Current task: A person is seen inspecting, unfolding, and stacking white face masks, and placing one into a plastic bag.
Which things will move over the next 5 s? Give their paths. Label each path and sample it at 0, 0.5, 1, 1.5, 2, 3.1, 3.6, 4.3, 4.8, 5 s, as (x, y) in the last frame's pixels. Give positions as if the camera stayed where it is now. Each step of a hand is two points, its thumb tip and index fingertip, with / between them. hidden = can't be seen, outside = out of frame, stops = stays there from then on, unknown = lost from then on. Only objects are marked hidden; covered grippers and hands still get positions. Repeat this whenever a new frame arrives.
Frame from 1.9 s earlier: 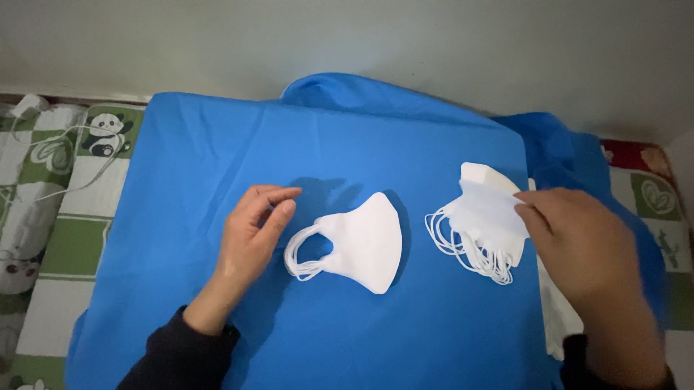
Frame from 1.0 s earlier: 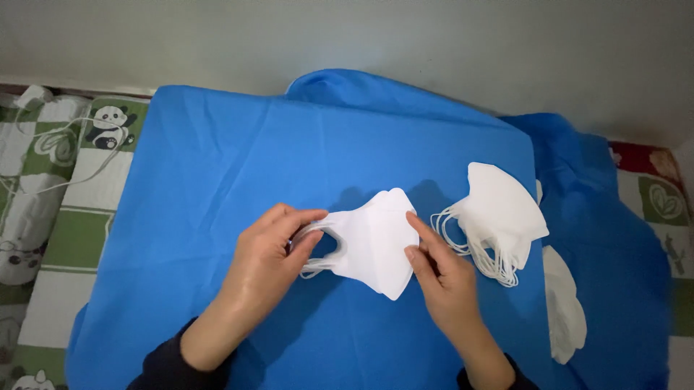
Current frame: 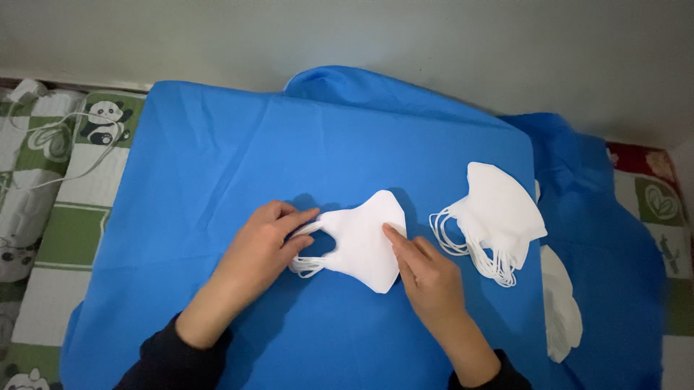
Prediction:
white face mask: (500, 206) (500, 206) (500, 206) (500, 206) (500, 206) (492, 202) (496, 211) (387, 243) (371, 244) (368, 243)
left hand: (308, 238)/(316, 210) (380, 251)/(365, 203) (373, 263)/(347, 202) (378, 268)/(346, 202) (293, 201)/(302, 188) (293, 205)/(304, 196) (295, 206)/(305, 197) (337, 246)/(348, 212) (311, 236)/(323, 215) (308, 238)/(320, 216)
right hand: (395, 254)/(390, 226) (393, 253)/(386, 229) (394, 256)/(387, 228) (393, 259)/(389, 228) (510, 224)/(522, 195) (502, 214)/(522, 181) (526, 227)/(530, 196) (426, 264)/(443, 211) (404, 260)/(408, 221) (401, 259)/(405, 223)

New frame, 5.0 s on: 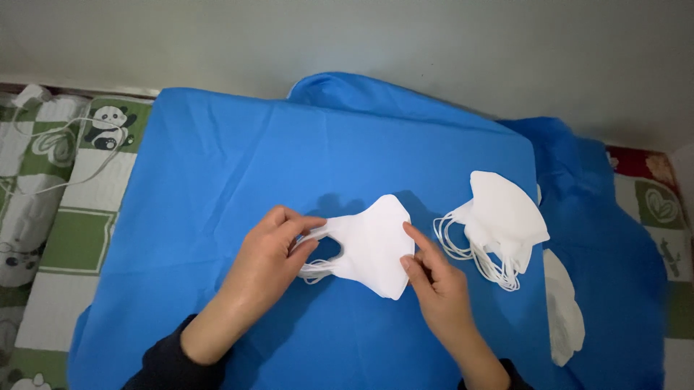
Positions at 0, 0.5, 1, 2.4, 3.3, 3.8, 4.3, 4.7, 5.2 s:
white face mask: (505, 211) (505, 211) (505, 211) (499, 208) (504, 216) (408, 278) (371, 245) stops
right hand: (405, 263)/(408, 227) (400, 265)/(401, 235) (403, 266)/(404, 233) (506, 207)/(526, 190) (544, 245)/(547, 229) (462, 300)/(467, 251) (407, 261)/(411, 223) (403, 260)/(400, 228) (402, 262)/(398, 231)

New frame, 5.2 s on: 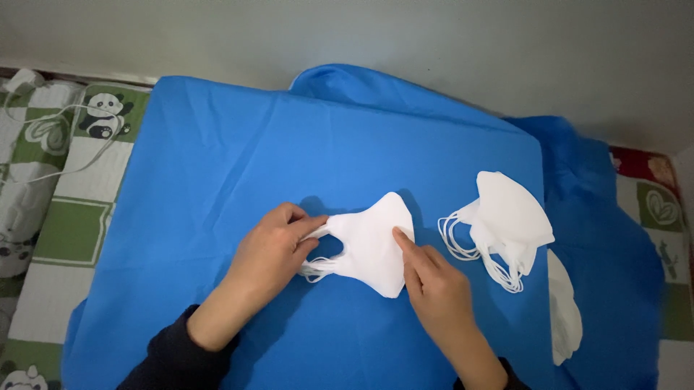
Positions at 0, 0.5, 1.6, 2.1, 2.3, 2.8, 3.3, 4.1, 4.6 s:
white face mask: (511, 212) (511, 212) (507, 209) (457, 277) (414, 254) (383, 245) (377, 245) stops
left hand: (313, 242)/(323, 216) (296, 198)/(305, 189) (295, 196)/(307, 191) (346, 283)/(369, 213) (359, 283)/(374, 244) (321, 241)/(331, 217) (314, 244)/(324, 215) (297, 199)/(307, 191) (294, 195)/(304, 193)
right hand: (404, 262)/(400, 230) (516, 219)/(531, 194) (522, 215)/(531, 190) (506, 290)/(490, 242) (466, 268)/(473, 211) (417, 257)/(419, 223) (409, 259)/(403, 232) (526, 215)/(536, 190) (519, 212)/(531, 189)

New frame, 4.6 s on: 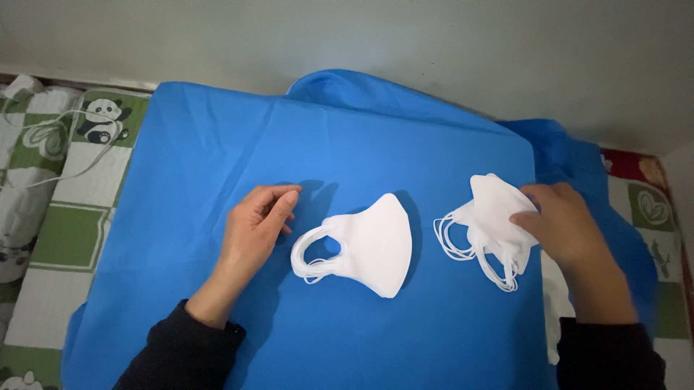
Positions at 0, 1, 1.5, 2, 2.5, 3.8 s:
white face mask: (499, 211) (440, 259) (383, 244) (375, 244) stops
left hand: (291, 195)/(302, 193) (363, 298)/(368, 202) (322, 240)/(335, 217) (317, 239)/(324, 214) (315, 244)/(322, 221) (296, 198)/(302, 212)
right hand: (513, 210)/(524, 188) (491, 285)/(494, 238) (412, 265)/(425, 220) (404, 263)/(406, 229) (401, 267)/(400, 234) (517, 212)/(526, 180)

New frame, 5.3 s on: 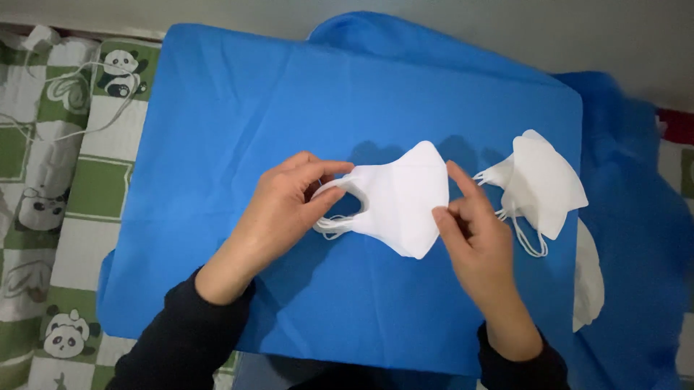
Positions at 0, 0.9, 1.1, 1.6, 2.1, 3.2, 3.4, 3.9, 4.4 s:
white face mask: (542, 184) (542, 184) (542, 184) (542, 184) (542, 182) (409, 208) (402, 202) (396, 202) (412, 201)
left hand: (340, 191)/(352, 167) (332, 204)/(344, 177) (339, 208)/(344, 174) (318, 149)/(325, 148) (320, 149)/(327, 148) (340, 191)/(347, 175) (341, 186)/(345, 172) (336, 194)/(341, 171) (403, 197)/(398, 156)
right hand: (438, 212)/(452, 167) (427, 217)/(418, 187) (430, 216)/(424, 185) (551, 181)/(577, 150) (550, 190)/(575, 158) (448, 214)/(459, 174) (440, 210)/(443, 175) (428, 214)/(421, 187) (427, 214)/(417, 192)

